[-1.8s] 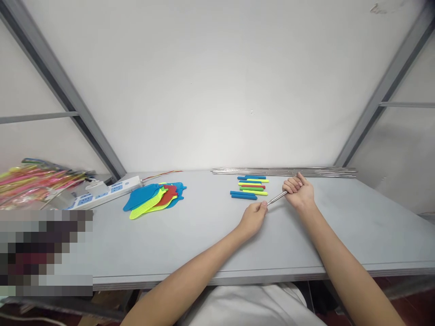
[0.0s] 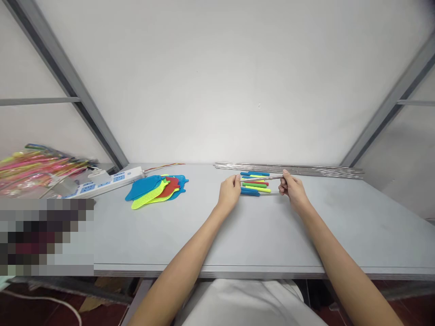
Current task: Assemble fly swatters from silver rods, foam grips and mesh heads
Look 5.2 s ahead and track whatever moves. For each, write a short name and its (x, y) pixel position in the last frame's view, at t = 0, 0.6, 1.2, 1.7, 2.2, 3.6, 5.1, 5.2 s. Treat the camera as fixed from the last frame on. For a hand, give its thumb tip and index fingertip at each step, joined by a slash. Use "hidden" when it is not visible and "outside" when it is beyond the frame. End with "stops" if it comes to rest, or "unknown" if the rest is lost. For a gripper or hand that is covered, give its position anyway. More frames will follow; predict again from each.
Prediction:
silver metal rod: (262, 180) (260, 179) (253, 182) (252, 183) (251, 183) (256, 184) (248, 180) (247, 179)
blue mesh swatter head: (144, 187) (144, 187) (144, 187) (147, 183) (152, 167) (210, 173) (204, 171) (202, 171)
left hand: (240, 176)/(240, 188) (238, 174)/(243, 176) (182, 170)/(177, 164) (157, 184)/(140, 183) (165, 171)/(149, 164) (214, 192)/(208, 177) (210, 185)/(201, 167) (209, 185)/(200, 167)
right hand: (284, 172)/(284, 183) (284, 173)/(283, 183) (277, 177)/(275, 186) (275, 177)/(274, 187) (275, 176)/(274, 186) (279, 176)/(282, 187) (275, 175)/(270, 185) (275, 175)/(269, 185)

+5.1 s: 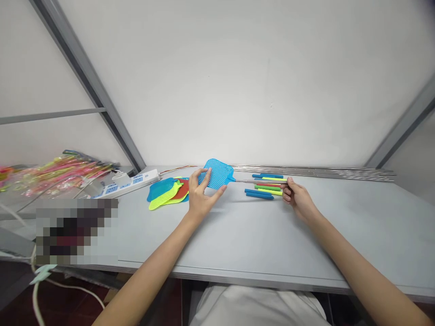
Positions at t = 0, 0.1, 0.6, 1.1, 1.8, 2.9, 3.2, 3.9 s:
silver metal rod: (261, 182) (260, 182) (260, 181) (258, 180) (257, 184) (255, 183) (254, 183) (250, 187)
blue mesh swatter head: (217, 174) (216, 174) (213, 172) (210, 169) (212, 171) (207, 176) stops
left hand: (222, 188)/(214, 170) (221, 187)/(212, 169) (221, 187)/(212, 170) (219, 187)/(208, 169) (205, 181)/(202, 167) (219, 180)/(227, 174) (218, 180)/(227, 175) (217, 181)/(227, 178)
right hand: (291, 178)/(285, 188) (290, 178)/(284, 188) (289, 178)/(288, 189) (285, 180)/(285, 191) (284, 181)/(279, 189) (283, 182)/(278, 191) (281, 184)/(279, 195) (276, 190)/(280, 203)

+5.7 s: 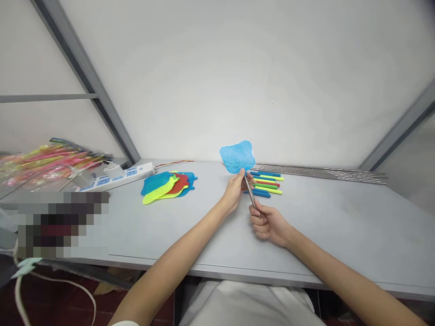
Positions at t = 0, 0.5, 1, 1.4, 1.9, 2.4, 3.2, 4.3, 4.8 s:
silver metal rod: (251, 196) (243, 199) (248, 199) (247, 197) (245, 197) (250, 199) stops
blue mesh swatter head: (238, 157) (220, 163) (228, 162) (225, 160) (223, 161) (228, 163) (227, 161) (229, 158) (229, 158)
left hand: (244, 170)/(252, 178) (228, 166)/(246, 176) (243, 169)/(256, 185) (239, 167)/(253, 182) (232, 167)/(240, 174) (238, 169)/(247, 177) (237, 169)/(246, 178) (244, 174)/(251, 187) (243, 174)/(251, 187)

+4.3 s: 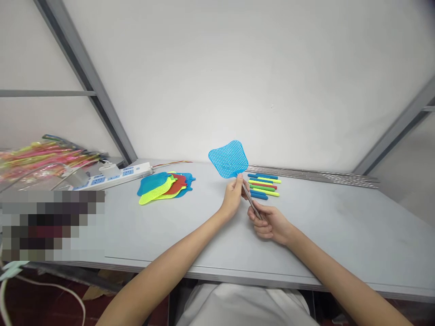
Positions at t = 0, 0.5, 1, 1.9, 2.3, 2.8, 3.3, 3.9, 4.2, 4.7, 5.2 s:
silver metal rod: (250, 199) (250, 199) (250, 199) (253, 199) (237, 177) (235, 177) (236, 174) (236, 175) stops
blue mesh swatter head: (228, 159) (229, 159) (228, 159) (223, 154) (192, 160) (189, 164) (189, 173) (190, 172) (191, 171) stops
blue foam grip: (257, 197) (257, 197) (257, 197) (257, 197) (257, 197) (255, 197) (251, 206) (270, 183) (273, 185) stops
left hand: (243, 176)/(250, 189) (242, 176)/(250, 189) (244, 177)/(250, 190) (252, 180)/(246, 193) (231, 166)/(231, 179) (225, 166)/(234, 174) (227, 166)/(235, 172) (229, 167)/(235, 173) stops
right hand: (255, 202)/(254, 217) (255, 202)/(253, 217) (257, 202)/(250, 215) (261, 195)/(249, 201) (264, 194)/(259, 194) (263, 194)/(260, 196) (262, 195)/(256, 200) (282, 187)/(277, 183) (283, 187)/(278, 184) (283, 188)/(279, 185) (286, 187)/(282, 185)

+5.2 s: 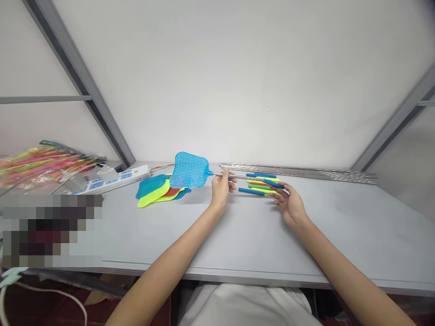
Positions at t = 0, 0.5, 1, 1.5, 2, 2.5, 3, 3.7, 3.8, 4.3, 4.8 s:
silver metal rod: (237, 177) (239, 178) (239, 178) (239, 179) (236, 180) (236, 183) (231, 191) (227, 198) (229, 197) (234, 199) (237, 200)
blue mesh swatter head: (190, 170) (192, 169) (193, 169) (193, 168) (192, 162) (200, 156) (200, 160) (206, 161) (209, 160) (218, 161) (221, 166)
blue foam grip: (273, 184) (269, 183) (265, 183) (262, 183) (257, 189) (256, 199) (248, 211) (238, 219) (239, 220) (244, 220) (246, 221)
left hand: (228, 168)/(234, 175) (231, 169)/(237, 176) (231, 169)/(238, 177) (232, 169)/(237, 176) (230, 169)/(236, 176) (233, 169)/(237, 176) (210, 167)/(217, 171) (207, 169)/(218, 175) (209, 170)/(220, 177) (220, 171)/(226, 179) (225, 175)/(229, 183)
right hand: (284, 186)/(280, 184) (282, 185)/(277, 183) (278, 186)/(275, 181) (275, 185)/(273, 186) (268, 187)/(263, 191) (258, 197)/(253, 205) (249, 208)/(244, 214) (240, 212)/(237, 226) (241, 213)/(238, 226) (242, 213)/(242, 225) (244, 212)/(244, 225)

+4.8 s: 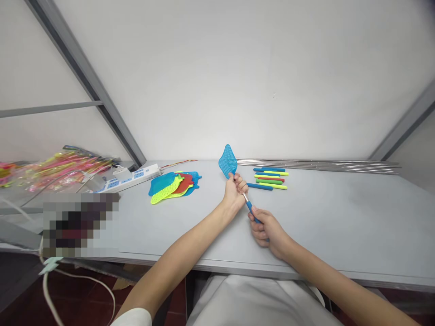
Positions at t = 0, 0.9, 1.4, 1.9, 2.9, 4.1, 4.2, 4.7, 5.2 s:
silver metal rod: (245, 195) (243, 195) (243, 192) (248, 196) (252, 199) (251, 196) (250, 194) (235, 183) (243, 182)
blue mesh swatter head: (228, 161) (226, 157) (226, 152) (234, 155) (239, 158) (235, 161) (234, 160) (207, 156) (210, 158)
blue foam grip: (254, 215) (253, 217) (256, 220) (257, 219) (262, 224) (264, 222) (264, 221) (252, 201) (261, 195)
left hand: (232, 170)/(236, 178) (228, 165)/(237, 172) (229, 162)/(242, 170) (236, 165)/(246, 174) (240, 170)/(248, 179) (241, 172)/(250, 177) (242, 171)/(250, 177) (220, 162)/(224, 163) (211, 161)/(212, 161)
right hand: (252, 206)/(253, 219) (251, 205)/(246, 217) (251, 204)/(249, 216) (253, 203)/(254, 218) (255, 203)/(257, 217) (257, 199)/(250, 207) (257, 200)/(250, 205) (255, 204)/(248, 200) (266, 198)/(261, 199)

